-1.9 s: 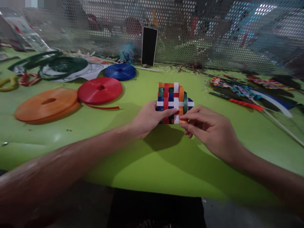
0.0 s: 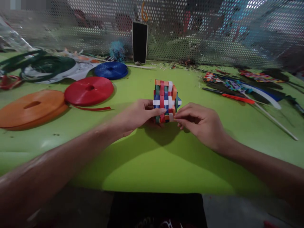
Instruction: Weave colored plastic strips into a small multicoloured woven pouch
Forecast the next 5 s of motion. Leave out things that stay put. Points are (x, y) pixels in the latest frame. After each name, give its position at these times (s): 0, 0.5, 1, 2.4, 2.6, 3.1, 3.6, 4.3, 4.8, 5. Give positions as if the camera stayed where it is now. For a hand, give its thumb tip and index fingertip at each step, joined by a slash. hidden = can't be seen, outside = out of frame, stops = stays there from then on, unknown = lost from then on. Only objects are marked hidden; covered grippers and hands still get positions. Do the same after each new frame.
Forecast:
multicoloured woven plastic pouch: (166, 101) (165, 103) (165, 103) (166, 98) (167, 98) (166, 97) (169, 101) (175, 98) (176, 94) (178, 98)
left hand: (170, 110)/(170, 109) (171, 113)/(170, 112) (170, 119)/(167, 116) (171, 120)/(169, 115) (171, 120)/(169, 116) (169, 117)/(169, 116) (169, 113)/(168, 121) (166, 115)/(167, 114) stops
right hand: (176, 119)/(174, 121) (175, 121)/(171, 123) (174, 123)/(169, 125) (175, 119)/(175, 117) (171, 120)/(175, 118) (176, 119)/(175, 118) (174, 120)/(176, 118) (177, 115)/(180, 114) (180, 108)/(183, 113) (180, 109)/(181, 113)

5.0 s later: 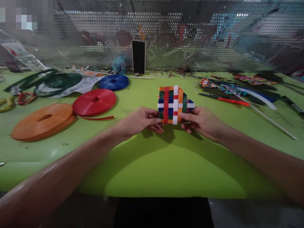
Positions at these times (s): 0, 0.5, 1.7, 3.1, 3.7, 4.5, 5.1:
multicoloured woven plastic pouch: (174, 105) (174, 101) (168, 106) (167, 109) (165, 109) (169, 105) (163, 109)
left hand: (164, 120)/(166, 121) (163, 119)/(167, 119) (167, 117)/(167, 120) (170, 119)/(170, 122) (170, 115)/(169, 120) (159, 104)/(153, 98) (160, 111)/(159, 104)
right hand: (177, 115)/(179, 118) (176, 121)/(179, 122) (177, 115)/(180, 121) (168, 121)/(172, 122) (172, 124)/(165, 121) (183, 105)/(185, 102) (182, 109)/(184, 114)

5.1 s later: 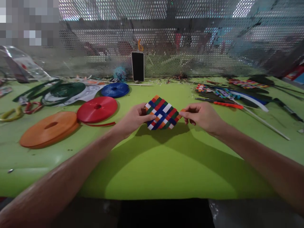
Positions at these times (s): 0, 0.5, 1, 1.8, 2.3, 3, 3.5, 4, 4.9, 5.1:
multicoloured woven plastic pouch: (161, 114) (165, 117) (170, 120) (164, 122) (162, 123) stops
left hand: (159, 116)/(157, 109) (172, 129)/(177, 123) (173, 130)/(182, 117) (171, 131)/(182, 129) (169, 137)/(181, 130) (167, 142)/(179, 131) (166, 137)/(172, 134) (161, 131)/(165, 130) (155, 141)/(163, 138) (155, 142)/(164, 138)
right hand: (178, 114)/(181, 118) (181, 120)/(182, 123) (181, 116)/(186, 121) (182, 125)/(187, 130) (180, 126)/(181, 130) (178, 129)/(180, 135) (181, 132)/(178, 136) (181, 132)/(173, 133) (180, 130)/(174, 128) (183, 131)/(175, 131)

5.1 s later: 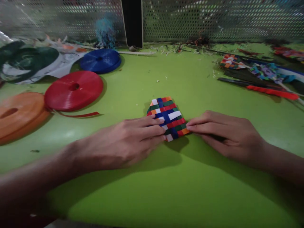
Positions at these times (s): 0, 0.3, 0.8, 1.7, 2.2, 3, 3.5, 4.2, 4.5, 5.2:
multicoloured woven plastic pouch: (167, 118) (166, 118) (166, 119) (173, 114) (170, 116) (173, 114) (176, 117) (169, 123) (169, 125) (167, 127)
left hand: (154, 147)/(168, 142) (152, 144)/(170, 139) (156, 147)/(168, 141) (176, 117)/(177, 115) (170, 117)/(172, 121) (172, 134)/(178, 128) (187, 133)/(182, 138) (184, 149)/(177, 151) (170, 162)/(178, 149) (160, 155)/(164, 160)
right hand: (198, 134)/(187, 133) (196, 137)/(183, 136) (194, 133)/(182, 133) (196, 111)/(194, 111) (193, 118)/(190, 113) (189, 132)/(186, 133) (194, 133)/(191, 132) (189, 142)/(186, 141) (184, 145)/(185, 140) (190, 150)/(175, 150)

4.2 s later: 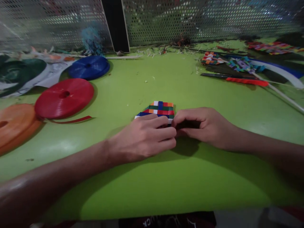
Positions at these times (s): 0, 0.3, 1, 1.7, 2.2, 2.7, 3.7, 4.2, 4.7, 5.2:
multicoloured woven plastic pouch: (158, 117) (158, 119) (157, 120) (157, 120) (156, 120) (156, 119) (156, 119) (159, 120) (159, 119) (155, 124)
left hand: (173, 138)/(169, 142) (162, 152)/(168, 140) (152, 146)/(157, 152) (150, 144)/(159, 149) (153, 142)/(160, 146) (153, 142)/(158, 148) (152, 146)/(163, 148) (137, 133)/(153, 120) (139, 145)/(155, 128) (161, 118)/(165, 108)
right hand: (177, 131)/(174, 131) (173, 135)/(173, 130) (178, 138)/(165, 141) (176, 145)/(167, 146) (175, 141)/(168, 142) (172, 140)/(167, 143) (177, 148)/(168, 141) (189, 140)/(167, 138) (196, 143)/(168, 139) (186, 136)/(167, 138)

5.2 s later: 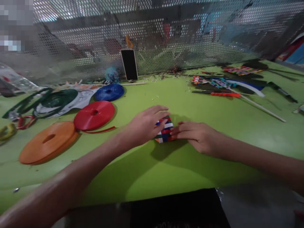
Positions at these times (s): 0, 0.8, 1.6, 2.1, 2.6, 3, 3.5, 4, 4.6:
multicoloured woven plastic pouch: (162, 129) (158, 127) (152, 127) (152, 128) (152, 127) (152, 90) (163, 91) (158, 91) (165, 89)
right hand: (185, 135)/(172, 139) (160, 110)/(159, 100) (146, 133)/(148, 115) (147, 131)/(148, 113) (149, 129)/(148, 112) (178, 100)/(169, 93) (169, 105)/(170, 107) (165, 106)/(165, 106) (168, 102)/(171, 106)

